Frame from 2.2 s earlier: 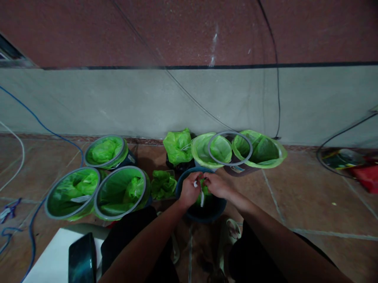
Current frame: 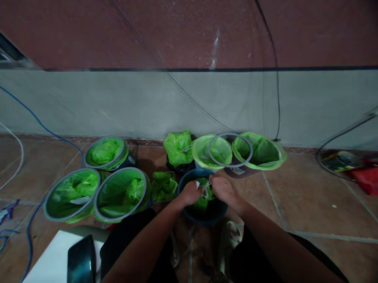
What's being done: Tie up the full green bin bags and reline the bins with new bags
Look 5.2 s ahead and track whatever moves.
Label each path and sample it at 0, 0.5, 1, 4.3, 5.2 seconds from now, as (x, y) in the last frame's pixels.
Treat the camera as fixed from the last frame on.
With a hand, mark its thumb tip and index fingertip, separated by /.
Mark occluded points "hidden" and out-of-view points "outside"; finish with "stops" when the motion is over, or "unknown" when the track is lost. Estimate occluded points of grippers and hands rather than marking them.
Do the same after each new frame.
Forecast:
full green bin bag with white drawstring: (203, 197) (201, 198) (208, 197) (156, 155) (156, 155)
empty green bin bag: (164, 186) (164, 186) (164, 186) (161, 181) (162, 136)
right hand: (214, 182)/(210, 183) (205, 199)/(199, 190) (207, 172)/(205, 170) (173, 179)/(174, 181) (199, 142)/(204, 140)

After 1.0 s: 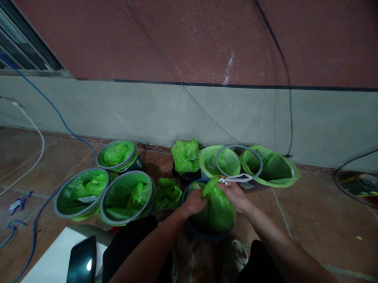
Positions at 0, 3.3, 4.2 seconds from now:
full green bin bag with white drawstring: (215, 209) (163, 161) (163, 161)
empty green bin bag: (168, 193) (166, 187) (173, 144)
right hand: (215, 183)/(213, 181) (178, 187)/(179, 189) (211, 153)/(216, 151)

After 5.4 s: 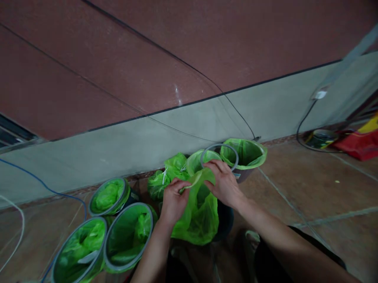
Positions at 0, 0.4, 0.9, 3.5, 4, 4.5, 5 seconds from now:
empty green bin bag: (198, 211) (202, 214) (207, 195) (193, 188) (184, 186) (177, 182) (194, 186)
left hand: (188, 187)/(194, 187) (194, 191)/(196, 187) (178, 187)/(183, 185) (151, 202)/(153, 202) (136, 184)/(137, 181) (135, 183)/(136, 182) (147, 184)/(150, 182)
right hand: (206, 181)/(202, 165) (209, 177)/(203, 177) (228, 165)/(223, 163) unknown

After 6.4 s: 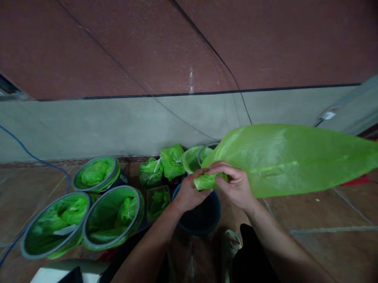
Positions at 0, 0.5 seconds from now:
empty green bin bag: (286, 160) (285, 192)
right hand: (215, 175)/(209, 176) (216, 186)/(209, 185)

